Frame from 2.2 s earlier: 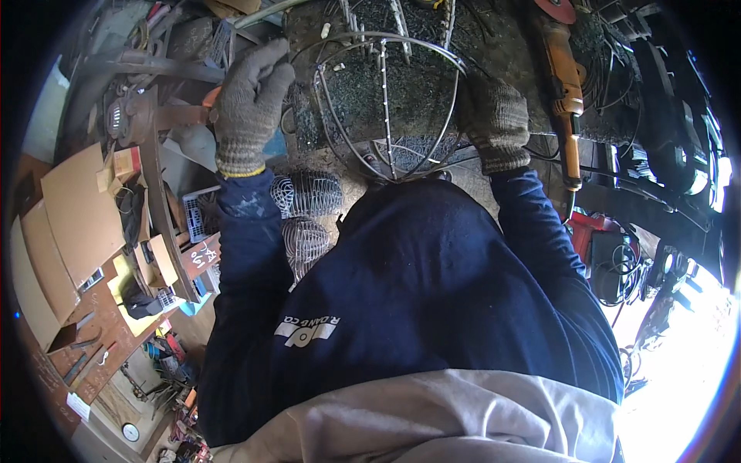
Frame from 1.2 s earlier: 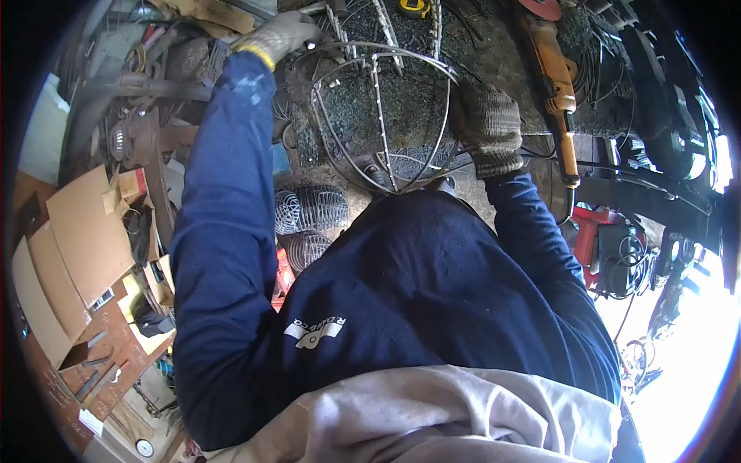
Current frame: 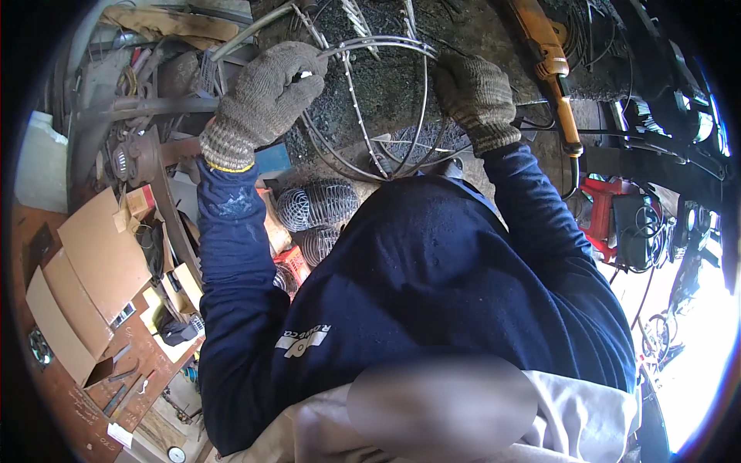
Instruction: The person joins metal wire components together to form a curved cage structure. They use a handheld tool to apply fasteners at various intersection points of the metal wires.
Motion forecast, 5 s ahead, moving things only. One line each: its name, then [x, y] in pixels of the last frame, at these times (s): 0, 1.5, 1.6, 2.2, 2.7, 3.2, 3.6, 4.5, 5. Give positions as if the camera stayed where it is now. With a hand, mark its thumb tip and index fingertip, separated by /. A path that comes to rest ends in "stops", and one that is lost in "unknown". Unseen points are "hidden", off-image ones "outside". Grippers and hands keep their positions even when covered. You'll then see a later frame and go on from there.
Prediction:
white chalk stick: [306, 75] [307, 84] [306, 86] [309, 89] [312, 92] [312, 86] [301, 75] [334, 52] [338, 57]
left hand: [319, 83]/[318, 66] [317, 90]/[320, 71] [317, 91]/[321, 73] [321, 93]/[323, 76] [325, 99]/[322, 81] [326, 92]/[321, 75] [312, 80]/[313, 61] [333, 52]/[336, 42] [333, 55]/[336, 45]
right hand: [436, 70]/[441, 58] [437, 70]/[444, 55] [435, 70]/[443, 56] [431, 57]/[454, 60] [433, 55]/[445, 43] [433, 54]/[439, 46] stops

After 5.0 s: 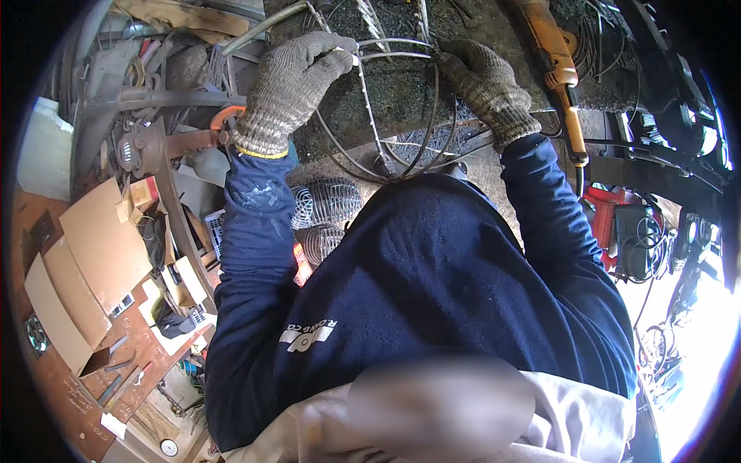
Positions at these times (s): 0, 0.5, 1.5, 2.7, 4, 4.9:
curved wire cage: [377, 104] [378, 108] [392, 108] stops
white chalk stick: [351, 58] [287, 51] [297, 51] stops
left hand: [346, 56]/[349, 45] [290, 49]/[289, 40] [308, 111]/[303, 102] [316, 113]/[309, 102] [314, 114]/[305, 98] [318, 108]/[308, 104]
right hand: [442, 59]/[445, 52] [446, 58]/[447, 50] [461, 57]/[460, 50] [463, 47]/[457, 28] [464, 50]/[458, 35] [465, 55]/[461, 39]

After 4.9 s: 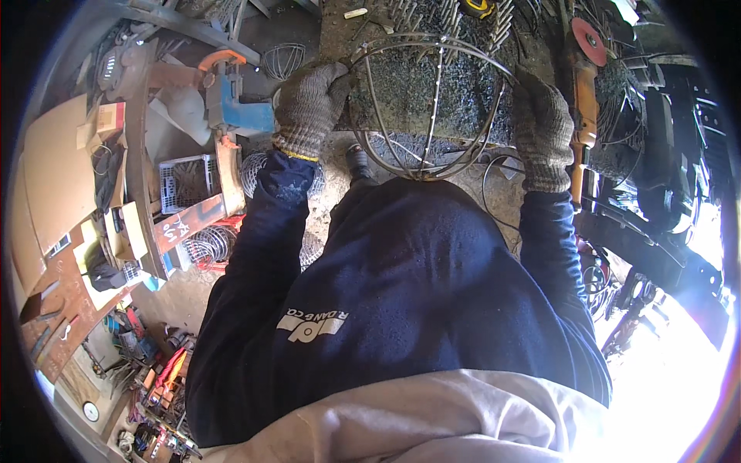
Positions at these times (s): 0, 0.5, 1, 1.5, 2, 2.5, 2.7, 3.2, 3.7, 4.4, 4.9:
curved wire cage: [432, 106] [431, 105] [428, 105] [426, 106] [424, 105] [417, 106] [415, 107] [427, 110] stops
right hand: [518, 89]/[519, 74] [514, 90]/[514, 77] [508, 91]/[508, 78] [502, 91]/[506, 80] [504, 92]/[504, 79] [497, 91]/[499, 79] [497, 93]/[499, 81] [500, 98]/[506, 84] stops

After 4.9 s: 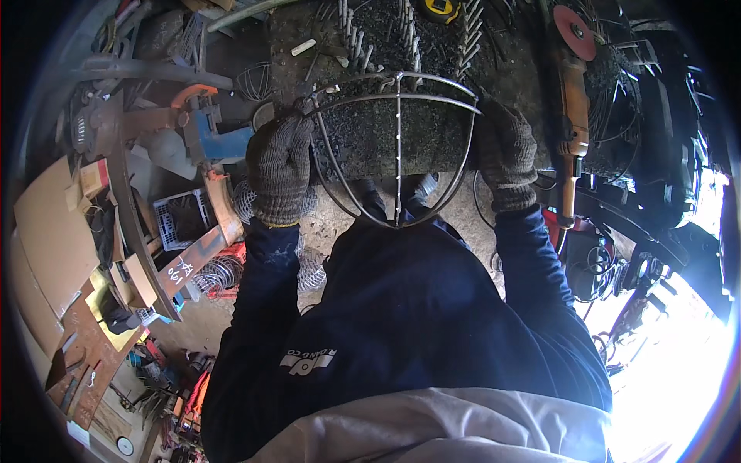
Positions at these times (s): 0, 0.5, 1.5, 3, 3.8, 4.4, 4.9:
curved wire cage: [397, 147] [396, 147] [396, 148] [395, 146] [369, 128] [396, 147] [402, 148]
handheld welding torch: hidden hidden hidden hidden [644, 216] [677, 295] [680, 162]
left hand: [307, 129]/[299, 117] [308, 129]/[301, 117] [307, 129]/[300, 119] [301, 132]/[299, 114] [291, 122]/[284, 104] [303, 127]/[300, 105] [310, 129]/[304, 110]
right hand: [480, 120]/[485, 103] [480, 119]/[484, 102] [480, 120]/[485, 102] [532, 148]/[550, 120] [628, 193]/[626, 202] [657, 281]/[668, 279] [634, 255]/[639, 238]

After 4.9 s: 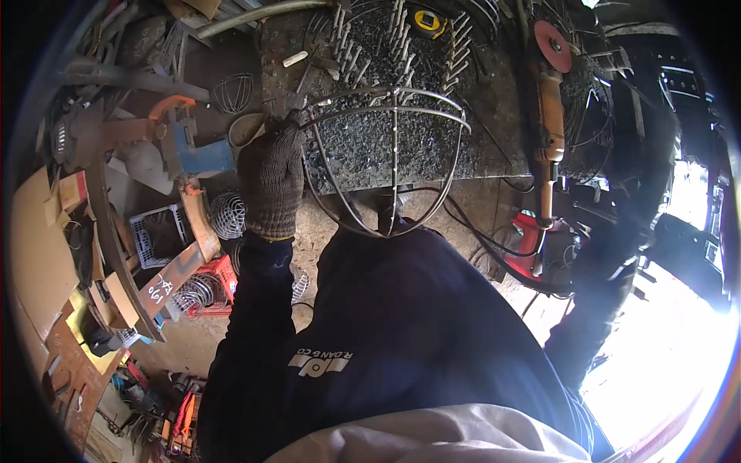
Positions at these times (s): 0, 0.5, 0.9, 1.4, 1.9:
handheld welding torch: [651, 156] [566, 123] [505, 130] [502, 135] [501, 139]
right hand: [611, 245]/[615, 230] [549, 180]/[543, 165] [515, 171]/[522, 115] [509, 168]/[512, 116] [510, 167]/[510, 119]

